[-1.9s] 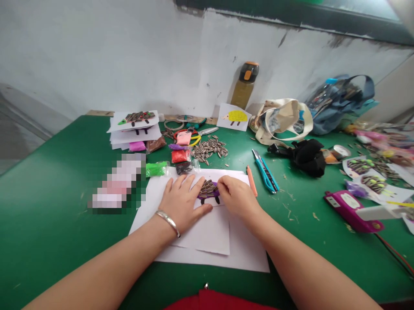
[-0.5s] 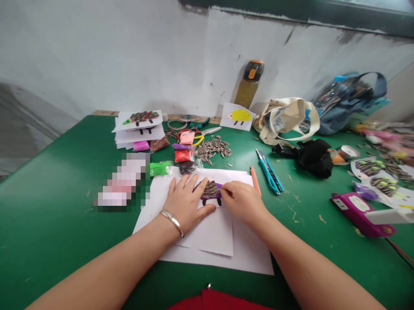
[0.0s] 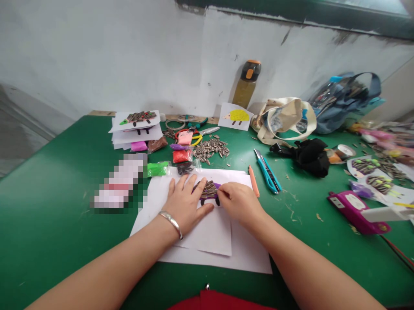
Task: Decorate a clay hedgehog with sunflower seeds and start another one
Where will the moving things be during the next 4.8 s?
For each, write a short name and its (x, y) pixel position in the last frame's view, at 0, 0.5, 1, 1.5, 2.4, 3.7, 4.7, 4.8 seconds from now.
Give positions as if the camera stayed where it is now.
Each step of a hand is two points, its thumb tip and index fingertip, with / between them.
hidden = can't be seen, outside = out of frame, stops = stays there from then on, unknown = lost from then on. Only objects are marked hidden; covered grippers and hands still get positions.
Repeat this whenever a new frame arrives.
striped sunflower seed: hidden hidden hidden (229, 171) (223, 175) (215, 190) stops
right hand: (221, 190)/(221, 200) (223, 189)/(224, 200) (223, 188)/(216, 192) (225, 170)/(218, 173) (226, 175)/(220, 176) (218, 192)/(217, 197) (222, 193)/(224, 204) (222, 194)/(223, 204)

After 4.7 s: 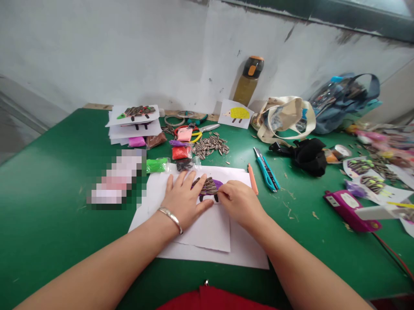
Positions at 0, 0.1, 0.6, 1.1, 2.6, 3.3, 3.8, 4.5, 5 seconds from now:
striped sunflower seed: hidden hidden hidden hidden hidden (214, 148) (220, 179) (216, 179) (216, 179)
left hand: (210, 199)/(205, 176) (210, 199)/(205, 176) (210, 197)/(206, 175) (203, 190)/(200, 173) (205, 201)/(204, 180) stops
right hand: (222, 191)/(223, 201) (221, 191)/(223, 201) (224, 188)/(223, 197) (225, 185)/(225, 196) (225, 174)/(222, 183) (217, 153)/(214, 156) (224, 179)/(218, 183) (224, 177)/(217, 179) (223, 177)/(215, 179)

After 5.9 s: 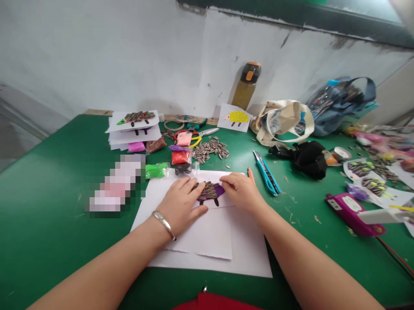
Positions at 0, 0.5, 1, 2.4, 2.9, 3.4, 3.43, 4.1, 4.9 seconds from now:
striped sunflower seed: hidden hidden hidden (204, 165) (205, 166) (215, 157) (216, 158) (219, 183) (217, 186)
right hand: (224, 182)/(218, 183) (223, 184)/(218, 189) (220, 185)/(218, 190) (205, 164)/(201, 167) (205, 164)/(201, 168) (217, 160)/(211, 157) (218, 161)/(212, 158) (224, 181)/(218, 182) (223, 185)/(219, 191)

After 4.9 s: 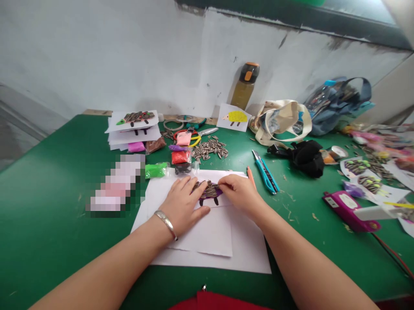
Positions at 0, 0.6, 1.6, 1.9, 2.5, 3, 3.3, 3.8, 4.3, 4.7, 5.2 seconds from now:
left hand: (208, 206)/(207, 183) (208, 206)/(208, 183) (207, 206)/(208, 184) (207, 206)/(208, 184) (207, 207)/(207, 184) (207, 207)/(206, 182) (207, 206)/(203, 181) (201, 202)/(202, 182) (193, 186)/(195, 178) (192, 186)/(197, 181) (190, 189)/(195, 194)
right hand: (223, 184)/(219, 190) (223, 185)/(220, 190) (222, 187)/(221, 196) (223, 186)/(220, 194) (223, 183)/(211, 180) (222, 186)/(209, 182) (226, 182)/(215, 178) (225, 184)/(214, 185) stops

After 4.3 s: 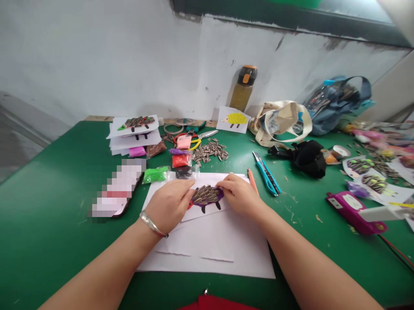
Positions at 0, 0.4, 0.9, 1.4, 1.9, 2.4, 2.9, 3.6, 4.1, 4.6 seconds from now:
striped sunflower seed: hidden hidden hidden hidden hidden (202, 161) (209, 171) (222, 187) stops
left hand: (194, 190)/(196, 182) (193, 189)/(198, 184) (191, 193)/(196, 197) (189, 195)/(198, 198) (191, 197)/(198, 199) (191, 196)/(198, 197) (192, 194)/(198, 196) (192, 194)/(199, 195) stops
right hand: (227, 187)/(215, 190) (226, 186)/(216, 190) (225, 186)/(216, 190) (224, 179)/(215, 183) (200, 164)/(195, 165) (207, 164)/(200, 162) unknown

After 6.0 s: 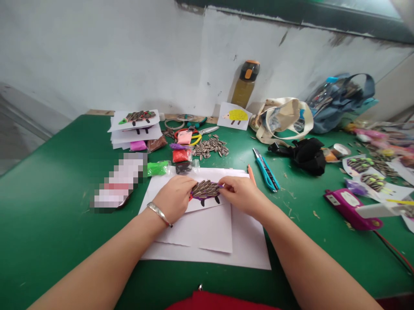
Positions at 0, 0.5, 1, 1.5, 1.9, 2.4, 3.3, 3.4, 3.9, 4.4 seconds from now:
striped sunflower seed: hidden hidden hidden hidden hidden hidden (226, 156) (226, 154) (227, 152) (231, 177)
left hand: (190, 188)/(199, 189) (194, 187)/(199, 189) (203, 197)/(197, 195) stops
right hand: (224, 188)/(220, 192) (226, 187)/(226, 197) (225, 188)/(225, 196) (225, 188)/(225, 196) (225, 187)/(225, 195) (228, 176)/(225, 181) (227, 158)/(224, 160) (228, 156)/(226, 158) (230, 154)/(226, 153) (236, 179)/(233, 177)

